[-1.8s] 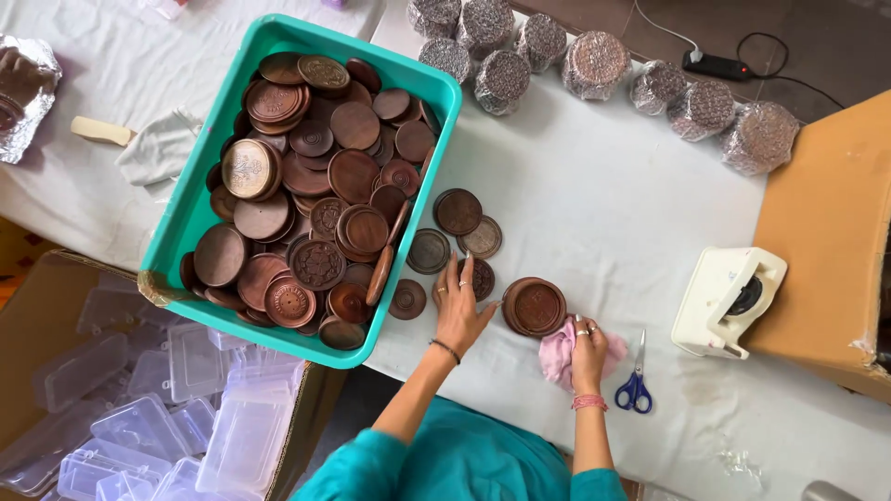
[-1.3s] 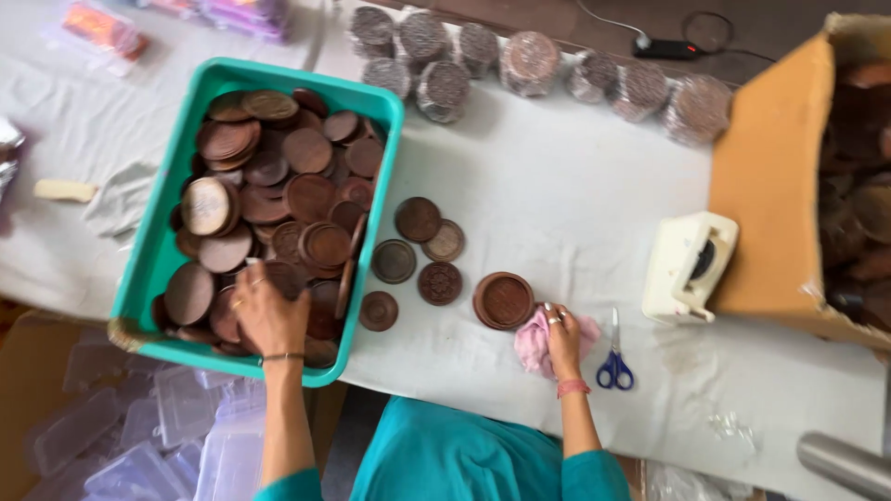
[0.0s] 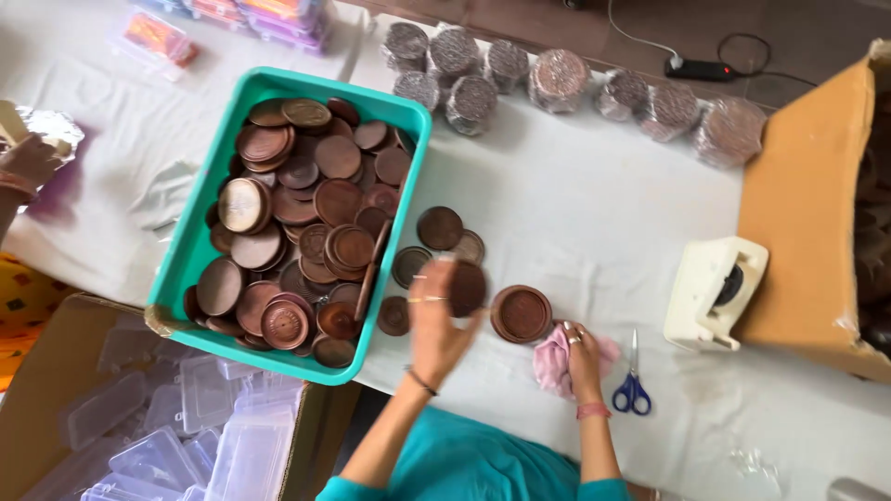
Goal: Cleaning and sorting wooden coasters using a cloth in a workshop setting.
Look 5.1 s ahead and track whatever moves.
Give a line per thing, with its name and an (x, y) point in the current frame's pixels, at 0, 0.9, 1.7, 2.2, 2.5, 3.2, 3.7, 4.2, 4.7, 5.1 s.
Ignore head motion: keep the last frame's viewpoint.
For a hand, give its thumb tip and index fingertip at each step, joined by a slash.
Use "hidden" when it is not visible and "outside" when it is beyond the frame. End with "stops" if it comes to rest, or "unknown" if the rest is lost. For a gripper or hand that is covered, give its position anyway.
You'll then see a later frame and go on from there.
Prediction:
large carved brown coaster: (462, 288) (362, 260) hidden hidden hidden hidden hidden (356, 277) stops
small brown coaster: (393, 166) (393, 166) (393, 166) (385, 158) (381, 152) (373, 139) (367, 130) (524, 312) stops
left hand: (482, 310)/(445, 261) (362, 275)/(347, 253) (381, 169)/(366, 161) (372, 174)/(375, 163) (374, 152)/(362, 142) (374, 142)/(349, 124) (348, 138)/(356, 146) (508, 302)/(505, 303) (515, 309)/(502, 303) (516, 318)/(516, 303)

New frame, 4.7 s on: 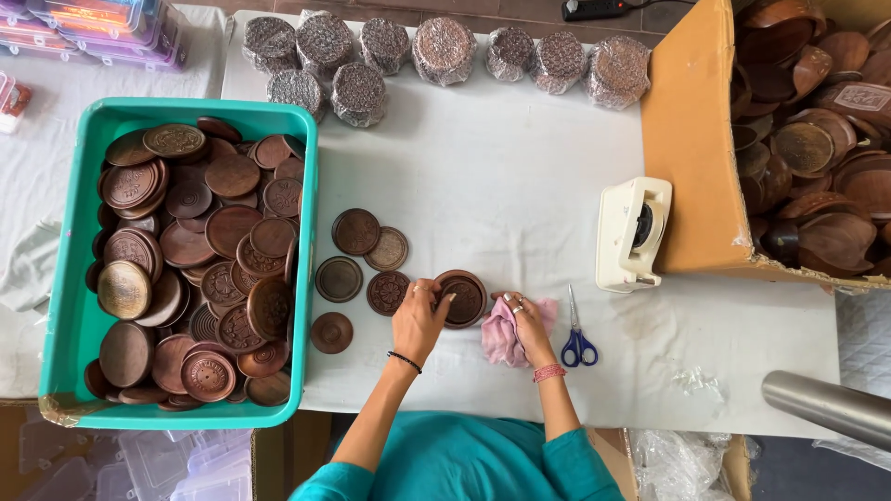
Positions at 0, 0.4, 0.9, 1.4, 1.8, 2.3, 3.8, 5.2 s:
pink cloth: (505, 334) (507, 335) (508, 333) (508, 333) (507, 333) (506, 332) (500, 328) (529, 325)
small brown coaster: (461, 298) (463, 300) (460, 300) (288, 242) (278, 228) stops
left hand: (448, 295)/(434, 291) (452, 302)/(448, 289) (454, 318)/(448, 287) (282, 258)/(268, 245) (376, 260)/(364, 244) (249, 249)/(224, 231) (449, 301)/(436, 273) (457, 307)/(437, 271)
right hand: (507, 297)/(493, 299) (508, 299)/(494, 299) (508, 297)/(494, 298) (510, 297)/(496, 297) (509, 296)/(495, 296) (507, 296)/(493, 297) (476, 305)/(486, 292) (478, 310)/(489, 287)

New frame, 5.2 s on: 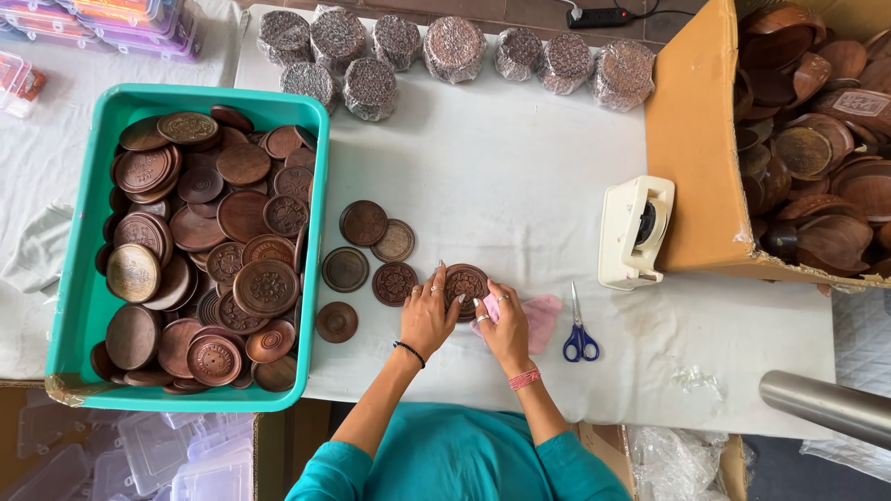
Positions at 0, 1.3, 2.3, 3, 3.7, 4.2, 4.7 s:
pink cloth: (529, 319) (534, 316) (534, 315) (827, 291) (744, 221) (748, 226) (737, 231)
brown rosette-carved coaster: (464, 288) (466, 289) (466, 289) (442, 306) (426, 326) (430, 320) (434, 313)
left hand: (457, 301)/(439, 264) (472, 319)/(456, 263) (467, 316)/(455, 263) (448, 327)/(434, 274) (410, 311)/(412, 292) unknown
right hand: (479, 303)/(490, 281) (482, 304)/(491, 283) (489, 299)/(495, 284) (879, 251)/(881, 254) (732, 160)/(752, 158) (738, 168)/(756, 162) (750, 187)/(768, 185)

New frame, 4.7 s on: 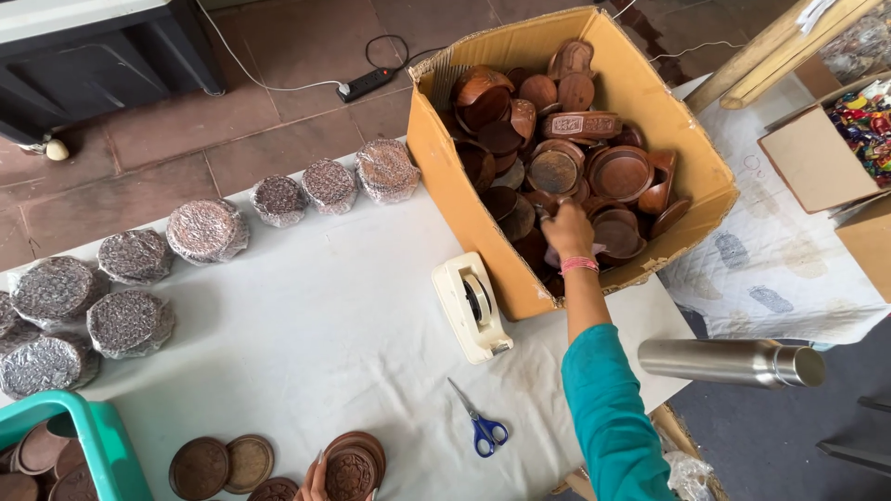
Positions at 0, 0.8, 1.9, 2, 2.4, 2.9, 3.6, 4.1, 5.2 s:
pink cloth: (557, 256) (547, 274) (575, 263) (576, 261) (574, 259) (576, 257) (487, 362) (434, 441) (442, 469)
brown rosette-carved coaster: (348, 475) (344, 467) (345, 460) (345, 460) (343, 462) (344, 463) outside outside outside
reddish carved coaster: hidden hidden hidden hidden hidden hidden (363, 439) outside outside
left hand: (363, 488)/(319, 459) (361, 480)/(319, 444) (364, 476)/(317, 438) (364, 477)/(318, 437) (364, 478)/(317, 439) (362, 477)/(317, 439) outside outside outside
right hand: (546, 216)/(558, 207) (533, 241)/(541, 224) (517, 219)/(535, 209) (516, 225)/(532, 214) (520, 214)/(532, 204) (524, 229)/(518, 210) (438, 400)/(430, 392) (377, 484)/(358, 478) outside/(357, 500)

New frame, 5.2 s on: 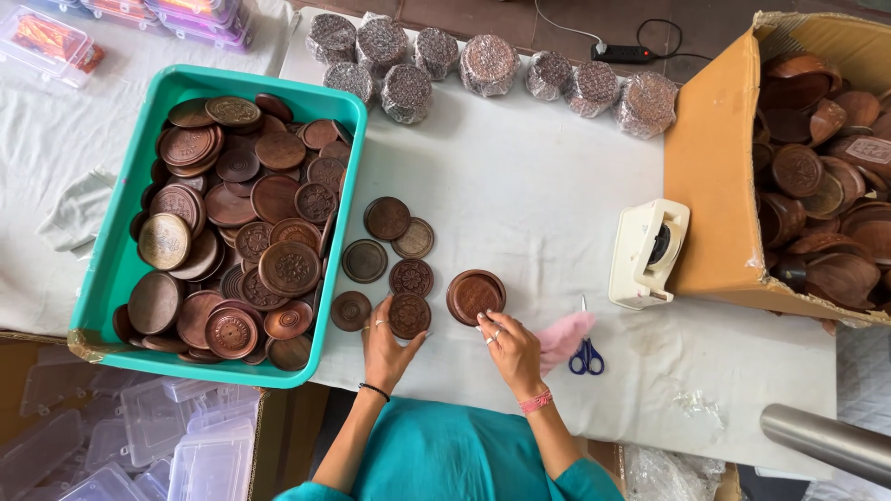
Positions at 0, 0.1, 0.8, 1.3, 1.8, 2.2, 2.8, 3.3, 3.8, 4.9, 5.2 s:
pink cloth: (561, 338) (561, 348) (536, 366) (554, 371) (559, 369) (568, 363) (568, 367) (557, 367) (550, 347) (560, 339) (565, 340)
light tan coaster: (414, 238) (414, 238) (414, 238) (414, 238) (414, 238) (410, 231) (474, 292) stops
brown rosette-carved coaster: (408, 315) (403, 314) hidden hidden hidden (367, 246) stops
reddish carved coaster: (477, 295) (478, 295) (405, 308) (397, 269) (416, 270) stops
smooth dark brown coaster: (387, 218) (387, 218) (387, 218) (387, 218) (387, 218) (374, 208) stops
left hand: (427, 335)/(390, 296) (421, 332)/(385, 294) (395, 308)/(396, 310) (383, 265)/(384, 265) (411, 259)/(389, 231) (426, 245)/(410, 224) (462, 322)/(475, 302) (462, 306)/(448, 276) (461, 306)/(448, 277) (477, 307)/(470, 265) (464, 298)/(469, 266)
right hand: (482, 327)/(481, 315) (477, 329)/(476, 317) (453, 357)/(452, 346) (479, 344)/(478, 336) (484, 343)/(483, 336) (493, 338)/(492, 331) (500, 334)/(500, 326) (483, 312)/(501, 290) (483, 315)/(498, 289) (478, 321)/(498, 279) (473, 331)/(499, 271)

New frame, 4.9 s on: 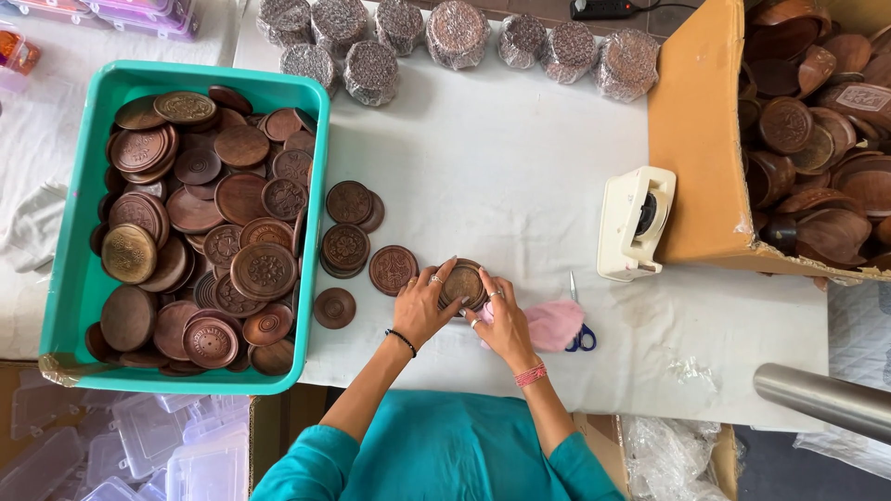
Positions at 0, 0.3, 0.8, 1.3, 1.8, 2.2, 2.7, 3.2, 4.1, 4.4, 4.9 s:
pink cloth: (550, 326) (555, 327) (547, 317) (544, 302) (543, 301) (545, 307) (544, 305) (546, 309) (542, 307) (544, 307) (479, 283)
light tan coaster: (461, 285) (464, 284) (468, 288) (464, 289) (461, 288) (463, 287) (467, 285) (391, 248) (346, 225) stops
reddish carved coaster: (394, 270) (394, 270) (394, 270) (394, 270) (394, 270) (394, 270) (394, 270) (418, 276) (460, 287) (464, 286) (448, 285)
left hand: (463, 299)/(453, 257) (449, 291)/(452, 258) (444, 284)/(449, 271) (439, 285)/(434, 270) (441, 291)/(438, 273) (428, 289)/(424, 275) (474, 313)/(455, 261) (416, 264)/(371, 233) (475, 315)/(457, 262) (481, 318)/(451, 258) (447, 297)/(432, 275)
right hand: (466, 313)/(483, 269) (461, 323)/(484, 261) (466, 311)/(487, 264) (453, 314)/(480, 268) (454, 312)/(479, 265) (483, 308)/(525, 264) (480, 298)/(492, 267) (501, 299)/(517, 270) (500, 299)/(515, 273) (499, 299)/(513, 273) (462, 291)/(469, 262)

